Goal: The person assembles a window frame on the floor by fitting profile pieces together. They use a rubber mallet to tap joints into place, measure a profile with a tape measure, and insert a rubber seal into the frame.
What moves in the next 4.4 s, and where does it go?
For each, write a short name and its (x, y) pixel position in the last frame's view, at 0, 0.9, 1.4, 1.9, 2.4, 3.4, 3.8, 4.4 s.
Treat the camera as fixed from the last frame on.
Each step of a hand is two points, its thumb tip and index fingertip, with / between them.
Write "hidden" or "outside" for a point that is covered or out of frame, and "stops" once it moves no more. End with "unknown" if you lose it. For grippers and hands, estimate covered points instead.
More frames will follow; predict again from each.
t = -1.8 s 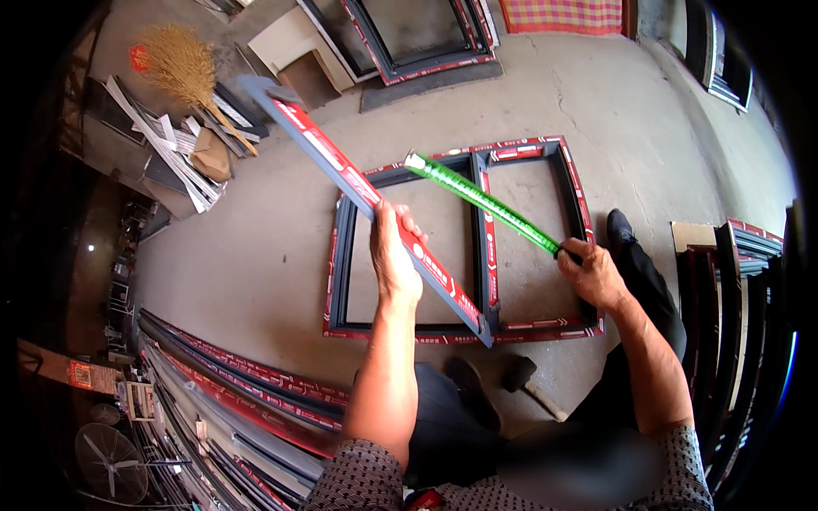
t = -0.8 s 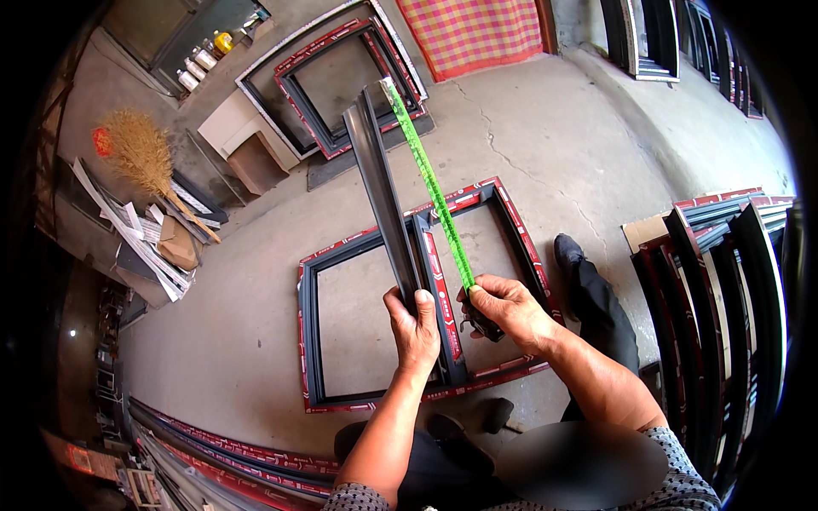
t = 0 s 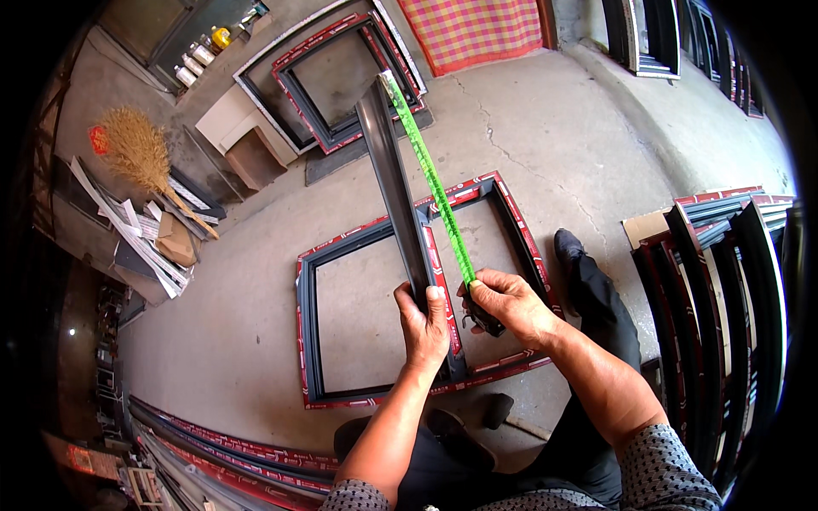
grey profile strip with red film: (406, 236) (325, 326) stops
tape measure with green blade: (442, 204) (369, 309) (386, 312) (391, 313) (399, 313) stops
left hand: (435, 289)/(419, 284) (237, 319)/(248, 301) (228, 325)/(240, 307) (224, 324)/(236, 302) (222, 324)/(235, 301) (222, 325)/(244, 307) stops
right hand: (471, 286)/(462, 298) (499, 303)/(501, 298) (492, 301)/(496, 295) (492, 301)/(495, 295) (492, 307)/(500, 304) (493, 307)/(492, 300) stops

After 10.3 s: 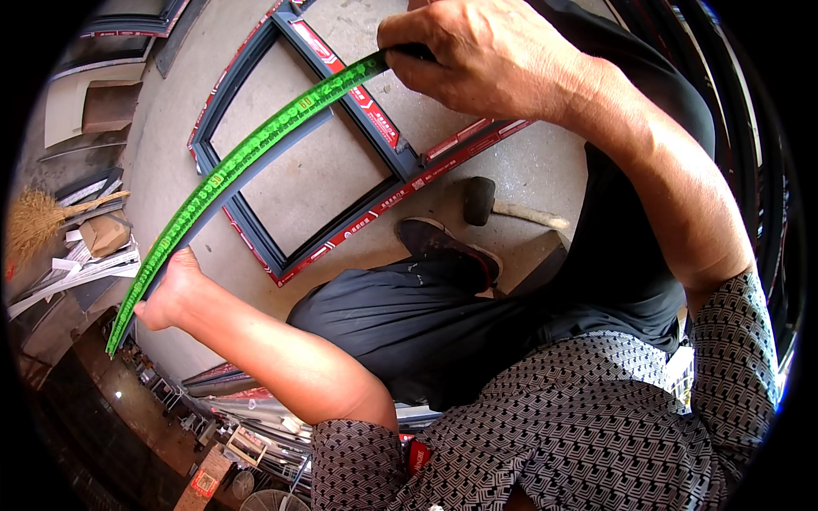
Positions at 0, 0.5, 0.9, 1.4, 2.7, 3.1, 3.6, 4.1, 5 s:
grey profile strip with red film: (220, 201) (220, 201) (220, 202) (223, 209) (249, 171) (268, 165) (289, 147) (307, 119) (318, 111)
tape measure with green blade: (249, 148) (249, 149) (245, 148) (235, 161) hidden hidden hidden hidden hidden
left hand: (132, 300)/(133, 264) (133, 299)/(136, 264) (134, 302)/(136, 264) (135, 301)/(144, 262) (161, 220)/(185, 192) (168, 208)/(198, 181) (173, 174)/(214, 160) (172, 144)/(223, 123) (182, 133)/(226, 123)

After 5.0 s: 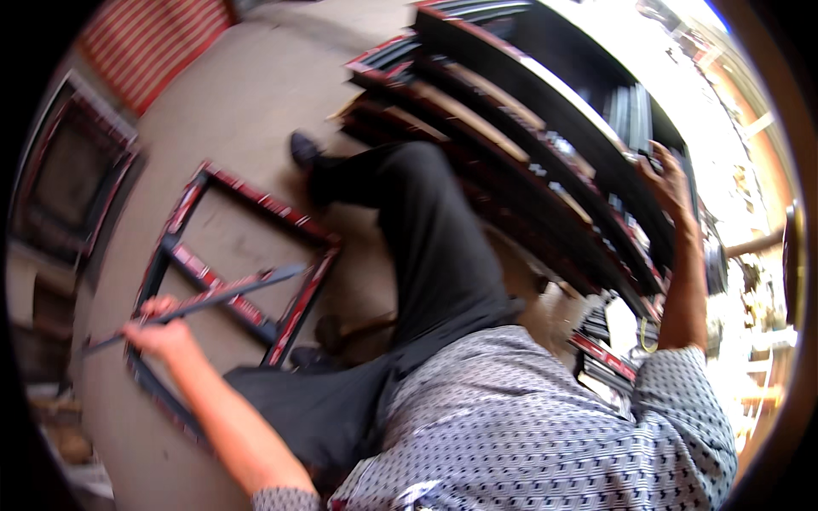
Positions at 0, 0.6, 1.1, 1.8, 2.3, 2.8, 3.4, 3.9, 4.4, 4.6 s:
grey profile strip with red film: (194, 305) (197, 274) (216, 228) (242, 189) (232, 224) (243, 236) (251, 214) (263, 215) (269, 215) (271, 218)
tape measure with green blade: (652, 162) (629, 185) hidden hidden hidden hidden hidden hidden hidden hidden
left hand: (121, 322)/(145, 317) (136, 316)/(155, 292) (164, 261)/(189, 234) (269, 213)/(233, 208) (239, 211)/(244, 225) (237, 217)/(246, 229) (257, 207)/(269, 217) (272, 205)/(280, 218) (276, 206)/(284, 225) (277, 205)/(279, 227)
right hand: (641, 156)/(651, 142) (314, 274)/(317, 259) (254, 181)/(246, 197) (203, 75)/(222, 93) (240, 164)/(254, 163) (334, 261)/(334, 253) (353, 305)/(337, 296) (348, 302)/(335, 295) (339, 294)/(327, 287) (334, 286)/(325, 279)

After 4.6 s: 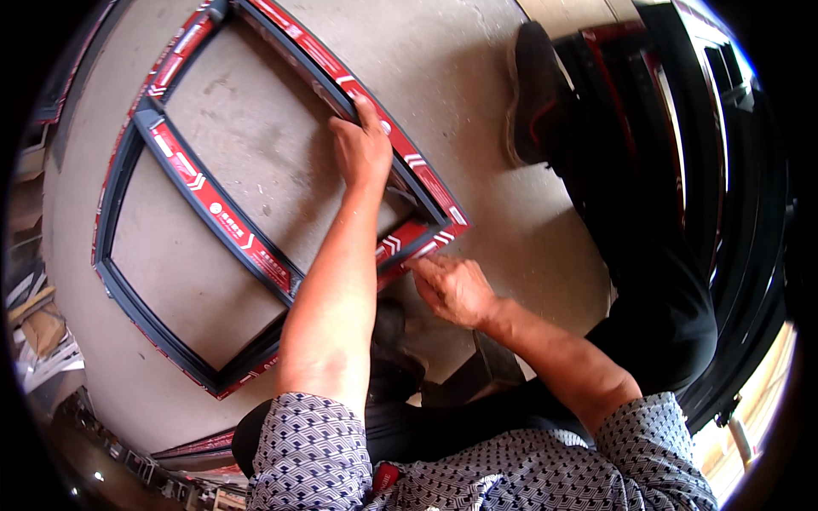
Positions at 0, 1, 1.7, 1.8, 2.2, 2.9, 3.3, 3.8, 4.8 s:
left hand: (364, 96)/(348, 124) (359, 94)/(342, 119) (360, 95)/(345, 119) (361, 95)/(344, 119) (404, 113)/(344, 126) stops
right hand: (425, 284)/(415, 265) (429, 207)/(446, 200) (428, 207)/(447, 194) (427, 206)/(447, 194) (428, 208)/(447, 194) (417, 196)/(438, 191) stops

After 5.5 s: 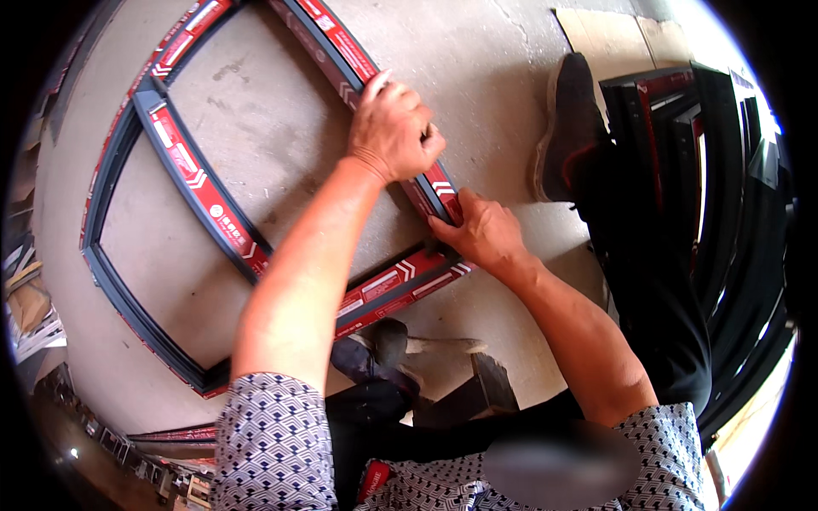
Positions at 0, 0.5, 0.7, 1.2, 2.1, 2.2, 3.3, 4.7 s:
grey profile strip with red film: (358, 100) (357, 104) (354, 87) (342, 72) (346, 81) (345, 80) (375, 103) (349, 83)
rubber mallet with wooden handle: (409, 344) (409, 344) (409, 344) (409, 344) (409, 344) (409, 344) (409, 344) (486, 209)
left hand: (430, 123)/(420, 109) (424, 119)/(419, 102) (409, 98)/(354, 62) (380, 62)/(312, 61) (362, 39)/(317, 52) (348, 24)/(305, 39) (331, 14)/(287, 26) (340, 8)/(292, 23)
right hand: (435, 223)/(461, 215) (436, 222)/(463, 216) (438, 222)/(467, 216) (438, 223)/(467, 215) (438, 224)/(467, 214) (437, 225)/(466, 217) (463, 219)/(482, 217) (522, 263)/(526, 249)

